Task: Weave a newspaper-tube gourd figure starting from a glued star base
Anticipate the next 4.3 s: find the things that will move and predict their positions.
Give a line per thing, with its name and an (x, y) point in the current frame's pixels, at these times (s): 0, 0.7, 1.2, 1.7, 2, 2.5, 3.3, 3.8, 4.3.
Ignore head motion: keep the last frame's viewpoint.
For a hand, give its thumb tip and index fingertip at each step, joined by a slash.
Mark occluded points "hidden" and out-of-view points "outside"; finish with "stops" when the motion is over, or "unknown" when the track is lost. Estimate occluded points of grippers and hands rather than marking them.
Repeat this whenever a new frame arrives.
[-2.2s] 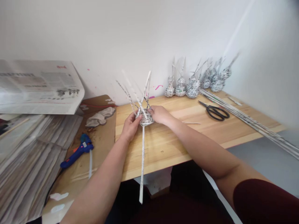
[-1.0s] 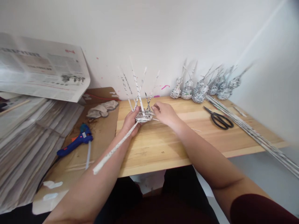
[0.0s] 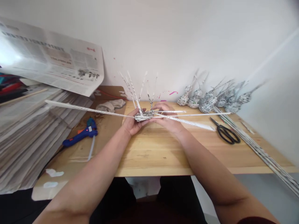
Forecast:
partly woven newspaper-tube gourd: (144, 116) (144, 120) (144, 116) (142, 117) (141, 117) (144, 112) (141, 115) (137, 113) (136, 113)
left hand: (140, 107)/(145, 109) (141, 105)/(147, 112) (138, 102)/(146, 105) (133, 101)/(146, 106) (130, 102)/(144, 107) (131, 101)/(146, 103) (127, 102)/(141, 106) (121, 102)/(136, 105) (125, 104)/(136, 105)
right hand: (150, 119)/(152, 110) (149, 125)/(150, 124) (147, 124)/(149, 123) (145, 124)/(144, 122) (144, 127)/(143, 124) (146, 120)/(147, 118) (142, 127)/(140, 121) (150, 119)/(143, 117) (150, 119)/(143, 117)

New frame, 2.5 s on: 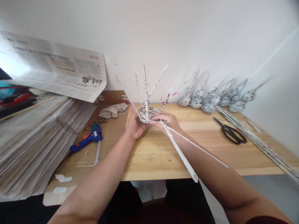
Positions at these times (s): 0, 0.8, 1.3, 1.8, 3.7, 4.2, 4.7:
partly woven newspaper-tube gourd: (147, 115) (144, 118) (140, 116) (140, 117) (143, 121) (142, 119) (142, 119)
left hand: (134, 105)/(149, 106) (130, 106)/(144, 109) (124, 107)/(139, 108) (128, 108)/(139, 109) (136, 110)/(143, 111) stops
right hand: (149, 124)/(150, 121) (146, 130)/(143, 124) (153, 122)/(146, 120) (153, 122)/(146, 120) (147, 129)/(146, 120) (150, 126)/(148, 122) (153, 122)/(149, 118)

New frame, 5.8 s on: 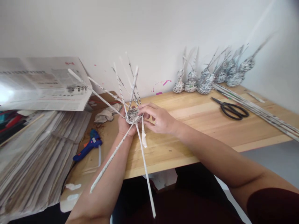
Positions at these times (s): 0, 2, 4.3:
right hand: (146, 122)/(139, 116) (133, 136)/(128, 129) outside

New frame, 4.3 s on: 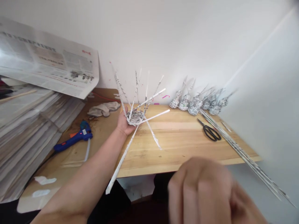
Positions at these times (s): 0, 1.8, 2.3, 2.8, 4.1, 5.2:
right hand: outside (138, 121)/(140, 127) (146, 120)/(144, 114) (145, 122)/(146, 118) (143, 124)/(141, 123) (140, 129)/(135, 126)

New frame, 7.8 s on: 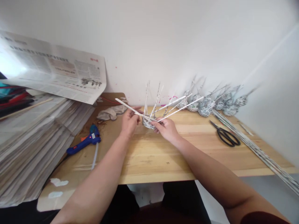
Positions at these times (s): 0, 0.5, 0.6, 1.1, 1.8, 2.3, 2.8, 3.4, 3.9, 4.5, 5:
left hand: (140, 115)/(140, 108) (151, 124)/(150, 118) (150, 122)/(148, 118) (146, 114)/(144, 113) (145, 111)/(142, 114) (149, 120)/(149, 120) (148, 115)/(146, 117) (145, 116)/(143, 113) unknown
right hand: (150, 122)/(153, 126) (151, 124)/(153, 127) (152, 122)/(154, 126) (155, 117)/(156, 123) (153, 120)/(153, 123) (152, 121)/(153, 124) (150, 127)/(151, 124) (150, 125)/(153, 125) (150, 126)/(152, 125) (149, 128)/(152, 127) (161, 115)/(160, 108)

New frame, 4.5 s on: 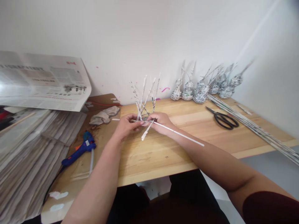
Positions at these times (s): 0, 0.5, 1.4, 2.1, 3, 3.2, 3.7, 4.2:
partly woven newspaper-tube gourd: (145, 119) (144, 116) (152, 120) (153, 122) stops
left hand: (145, 123)/(142, 119) (142, 117)/(139, 118) (148, 123)/(146, 124) (149, 129)/(148, 129) (148, 128)/(146, 127) (148, 129)/(147, 129) (149, 129)/(147, 129) (149, 129)/(149, 128)
right hand: (143, 125)/(146, 124) (151, 110)/(151, 103) (153, 105)/(150, 113) (154, 113)/(154, 114) (154, 118)/(153, 118) (153, 115)/(155, 117) (155, 113)/(157, 116) (154, 112)/(156, 116)

